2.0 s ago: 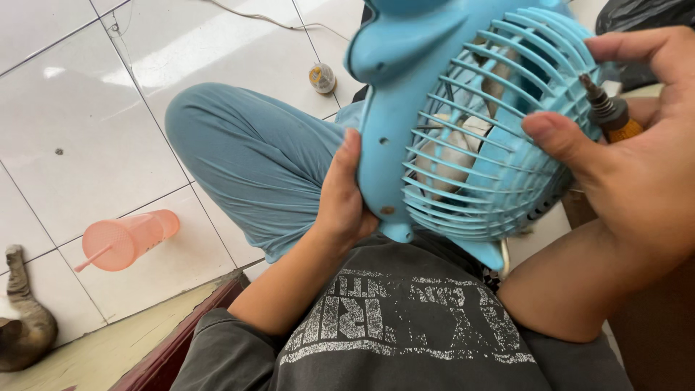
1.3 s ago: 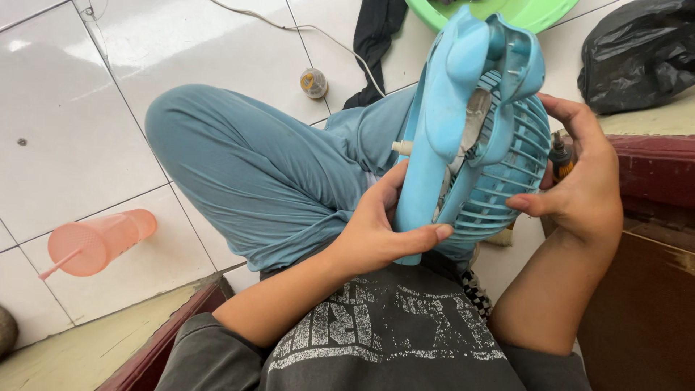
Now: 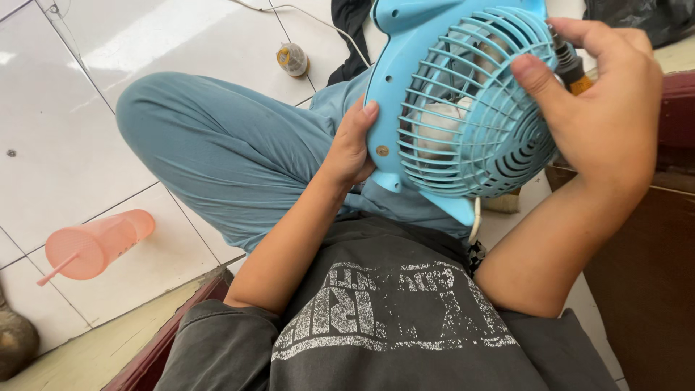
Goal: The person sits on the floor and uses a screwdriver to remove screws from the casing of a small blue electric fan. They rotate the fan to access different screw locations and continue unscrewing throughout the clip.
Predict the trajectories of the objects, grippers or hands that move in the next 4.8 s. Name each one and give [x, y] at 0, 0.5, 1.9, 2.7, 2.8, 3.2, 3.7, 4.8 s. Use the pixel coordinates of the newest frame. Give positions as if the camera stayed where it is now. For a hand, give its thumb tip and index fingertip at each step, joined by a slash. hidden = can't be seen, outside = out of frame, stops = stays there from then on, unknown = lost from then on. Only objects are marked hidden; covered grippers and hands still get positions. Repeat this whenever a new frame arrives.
small blue electric fan: [462, 103] [466, 98] [462, 102] [466, 86] [468, 81] [479, 80] [478, 91] [505, 58]
orange and black screwdriver: [571, 71] [553, 130] [416, 188] [404, 171] [415, 179] [430, 187] [396, 203] [470, 189]
left hand: [373, 98]/[401, 85] [394, 122]/[376, 78] [376, 121]/[367, 88] [391, 111]/[377, 74] [392, 107]/[378, 65] [419, 102]/[393, 51] [422, 129]/[385, 47] [407, 122]/[414, 17]
right hand: [527, 80]/[562, 36] [510, 131]/[554, 89] [407, 190]/[414, 180] [415, 194]/[414, 175] [415, 190]/[421, 175] [426, 202]/[426, 178] [409, 234]/[402, 207] [438, 205]/[448, 171]

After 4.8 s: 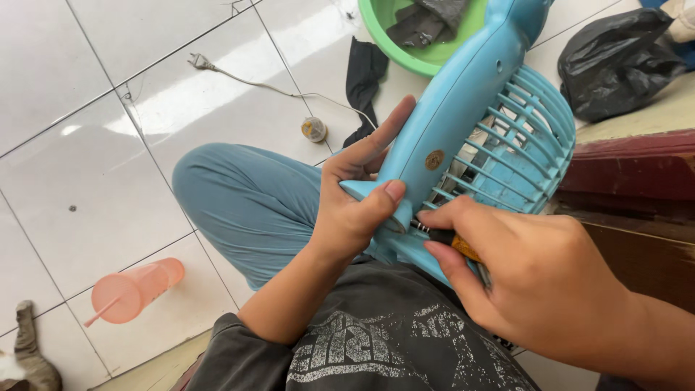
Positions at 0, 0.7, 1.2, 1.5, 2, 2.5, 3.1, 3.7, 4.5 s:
small blue electric fan: [472, 141] [462, 141] [467, 142] [468, 143] [499, 142] [500, 142] [495, 145] [504, 141] [499, 139]
orange and black screwdriver: [456, 240] [452, 235] [442, 240] [465, 239] [466, 233] [490, 248] [466, 240] [503, 247] [507, 243]
left hand: [401, 188]/[404, 111] [397, 186]/[399, 115] [405, 196]/[408, 127] [406, 193]/[407, 120] [438, 200]/[440, 130] [433, 196]/[436, 120] [427, 194]/[433, 124] [438, 195]/[444, 121] [435, 188]/[441, 123]
right hand: [432, 254]/[437, 226] [448, 254]/[423, 219] [439, 255]/[440, 249] [463, 249]/[448, 218] [472, 259]/[468, 231] [478, 259]/[460, 227] [458, 239]/[449, 242] [469, 253]/[470, 228] [483, 241]/[465, 220]

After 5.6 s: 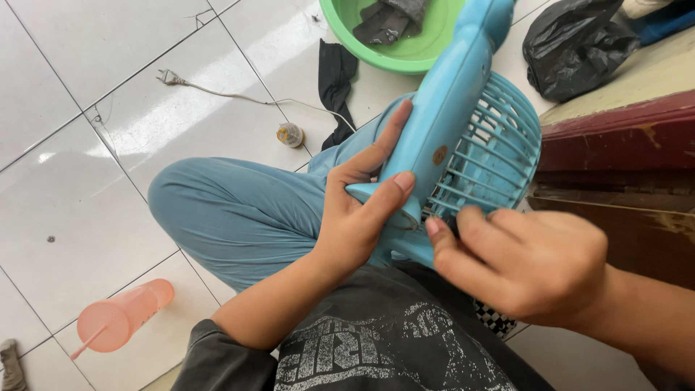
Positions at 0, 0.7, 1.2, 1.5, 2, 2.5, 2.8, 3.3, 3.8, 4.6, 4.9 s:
small blue electric fan: [463, 136] [463, 140] [455, 143] [454, 146] [437, 157] [424, 163] [420, 163] [415, 180] [416, 190] [413, 180] [420, 148]
orange and black screwdriver: [447, 225] [492, 204] [497, 213] [499, 218] [478, 241] [466, 247] [457, 250] [499, 191] [472, 203] [478, 162] [500, 105]
left hand: [406, 181]/[408, 110] [420, 209]/[420, 112] [435, 234]/[441, 127] [429, 239]/[444, 124] [421, 221]/[415, 167] [411, 208]/[423, 187] [393, 187]/[415, 181] [387, 212]/[400, 184] [394, 198]/[407, 201] [388, 162]/[413, 189] [336, 177]/[357, 117]
right hand: [440, 233]/[442, 234] [436, 254]/[473, 171] [452, 232]/[485, 164] [452, 238]/[482, 165] [441, 259]/[464, 196] [432, 269]/[463, 210] [423, 266]/[449, 203] [443, 192]/[456, 147] [444, 219]/[451, 165] [445, 184]/[466, 144] [455, 122]/[481, 93]

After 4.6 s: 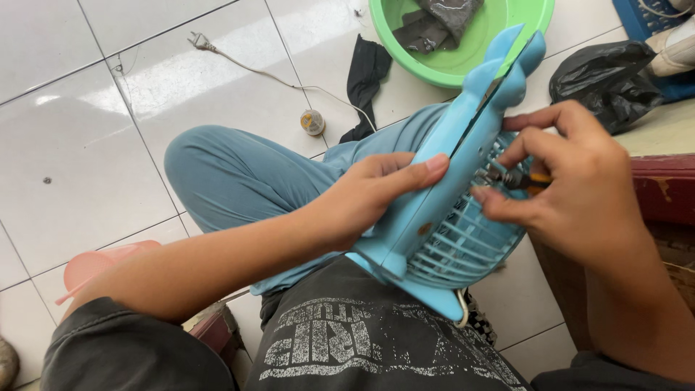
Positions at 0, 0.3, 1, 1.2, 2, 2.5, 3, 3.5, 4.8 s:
small blue electric fan: [451, 185] [461, 155] [435, 123] [433, 120] [426, 171] [427, 200] [454, 193] [442, 157] [452, 159]
orange and black screwdriver: [519, 179] [554, 126] [610, 172] [631, 260] [497, 316] [499, 347] [516, 342] [454, 292] [610, 176]
left hand: [437, 161]/[448, 194] [385, 167]/[407, 112] [350, 162]/[361, 146] [319, 153]/[355, 150] [265, 210]/[321, 177] [309, 233]/[363, 207] [337, 217]/[383, 196] [333, 178]/[379, 175] [419, 235]/[394, 173]
right hand: [480, 195]/[511, 159] [503, 135]/[537, 111] [556, 152]/[571, 127] [581, 218]/[583, 204] [461, 290]/[476, 284] [468, 322]/[480, 316] [481, 315]/[497, 319] [437, 281]/[461, 273] [583, 150]/[606, 152]

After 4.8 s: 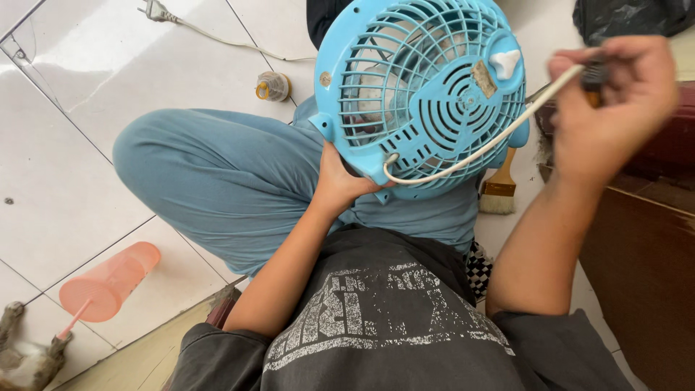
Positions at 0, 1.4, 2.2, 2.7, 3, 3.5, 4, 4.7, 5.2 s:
small blue electric fan: [418, 92] [415, 97] [420, 117] [422, 110] [418, 105] [412, 103] [405, 99] [399, 99] [397, 99]
orange and black screwdriver: [593, 85] [544, 197] [414, 212] [403, 212] [402, 207] [410, 199] [418, 194] [420, 195] [430, 196]
left hand: [393, 183]/[359, 119] [391, 171]/[351, 128] [387, 178]/[353, 133] [397, 177]/[357, 133] [395, 175]/[359, 135] [402, 171]/[350, 122] [409, 163]/[359, 118] [403, 157]/[363, 122] [409, 162]/[359, 127]
right hand: [562, 57]/[589, 56] [546, 205]/[575, 177] [407, 221]/[427, 211] [389, 221]/[406, 204] [397, 222]/[416, 207] [418, 205]/[431, 196] [432, 205]/[453, 189] [450, 210]/[461, 194] [466, 197]/[470, 182]

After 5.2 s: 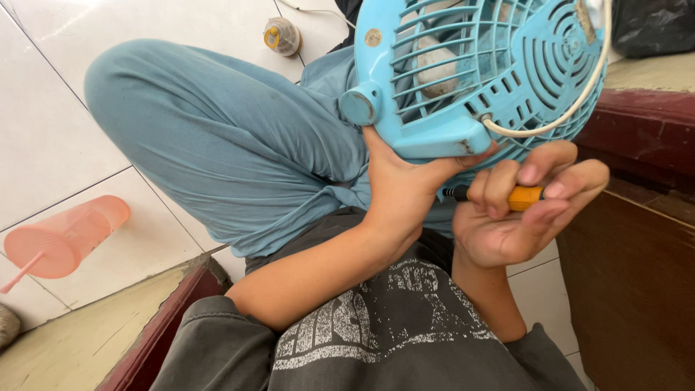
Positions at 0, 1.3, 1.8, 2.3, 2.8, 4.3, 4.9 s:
small blue electric fan: [478, 71] [490, 73] [492, 73] [494, 73] [490, 75] [481, 70] [487, 69]
orange and black screwdriver: [502, 195] [500, 197] [503, 193] [516, 196] [504, 194] [501, 183] [505, 176]
left hand: [481, 151]/[413, 99] [479, 147]/[416, 102] [486, 149]/[421, 106] [489, 148]/[425, 103] [488, 147]/[419, 100] [484, 138]/[413, 92] [488, 135]/[442, 91]
right hand: [561, 205]/[552, 186] [528, 203]/[538, 187] [509, 194]/[544, 186] [518, 211]/[560, 188] [527, 194]/[549, 189] [530, 178]/[554, 171] [518, 179]/[556, 159]

